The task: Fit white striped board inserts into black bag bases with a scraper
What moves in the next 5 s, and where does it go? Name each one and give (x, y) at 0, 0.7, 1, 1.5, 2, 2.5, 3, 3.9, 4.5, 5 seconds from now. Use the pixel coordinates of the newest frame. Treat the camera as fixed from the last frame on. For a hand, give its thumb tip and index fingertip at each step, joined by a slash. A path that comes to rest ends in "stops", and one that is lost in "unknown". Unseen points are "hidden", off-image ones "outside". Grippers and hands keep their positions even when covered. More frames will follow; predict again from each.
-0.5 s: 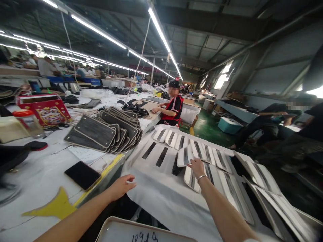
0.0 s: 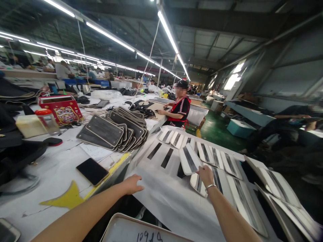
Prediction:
white board insert with gray stripe: hidden (170, 161) (178, 156) (180, 156) (188, 157) (197, 157) (206, 141) (174, 163) (164, 195) outside
left hand: (142, 187)/(142, 178) (137, 192)/(140, 177) (143, 190)/(150, 175) (150, 190)/(156, 175) (156, 183)/(159, 174) (152, 192)/(157, 178) (150, 191)/(152, 175) unknown

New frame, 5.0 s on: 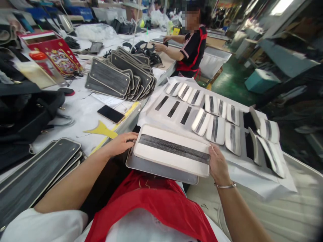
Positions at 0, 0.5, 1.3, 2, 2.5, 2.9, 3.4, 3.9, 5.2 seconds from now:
white board insert with gray stripe: (173, 149) (164, 159) (159, 160) (162, 157) stops
black bag base with cream piping: (161, 168) (164, 164) (164, 165) (165, 162) (164, 163) stops
left hand: (137, 145)/(143, 142) (138, 149)/(137, 137) (132, 152)/(132, 145) (133, 147)/(129, 148) (127, 140)/(130, 149) (131, 147)/(127, 154) (128, 147)/(126, 154) (127, 146)/(129, 152) (132, 146)/(128, 152)
right hand: (209, 146)/(204, 143) (198, 156)/(193, 151) (152, 147)/(150, 138) (143, 161)/(138, 149) stops

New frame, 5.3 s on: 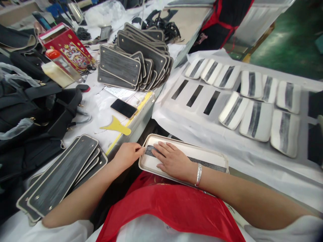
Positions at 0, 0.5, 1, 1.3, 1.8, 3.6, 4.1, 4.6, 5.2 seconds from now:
white board insert with gray stripe: (183, 161) (183, 162) (183, 162) (183, 160) (184, 162) (183, 163) (181, 161) (176, 160) (175, 160)
black bag base with cream piping: (183, 163) (184, 164) (184, 164) (184, 162) (185, 164) (183, 165) (180, 163) (176, 162) (174, 161)
left hand: (145, 148)/(142, 154) (144, 149)/(144, 153) (144, 146)/(141, 149) (149, 148)/(142, 149) (145, 152)/(143, 151) (208, 183)/(215, 176) (218, 191)/(225, 174) (217, 190)/(223, 171) (213, 188)/(220, 168)

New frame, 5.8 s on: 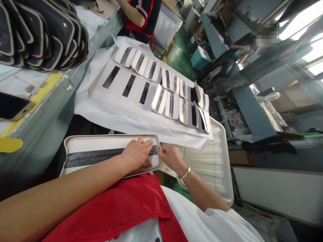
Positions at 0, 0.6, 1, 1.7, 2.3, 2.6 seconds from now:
white board insert with gray stripe: (112, 155) (112, 155) (111, 154) (112, 154) (119, 155) (119, 156)
black bag base with cream piping: (112, 156) (112, 156) (111, 156) (112, 155) (120, 158) (119, 159)
left hand: (150, 164)/(152, 146) (150, 165)/(152, 146) (149, 164)/(151, 145) (150, 164)/(153, 146) (144, 162)/(146, 139) (52, 153)/(46, 157)
right hand: (161, 151)/(162, 155) (157, 150)/(162, 154) (158, 149)/(163, 156) (155, 149)/(164, 154) stops

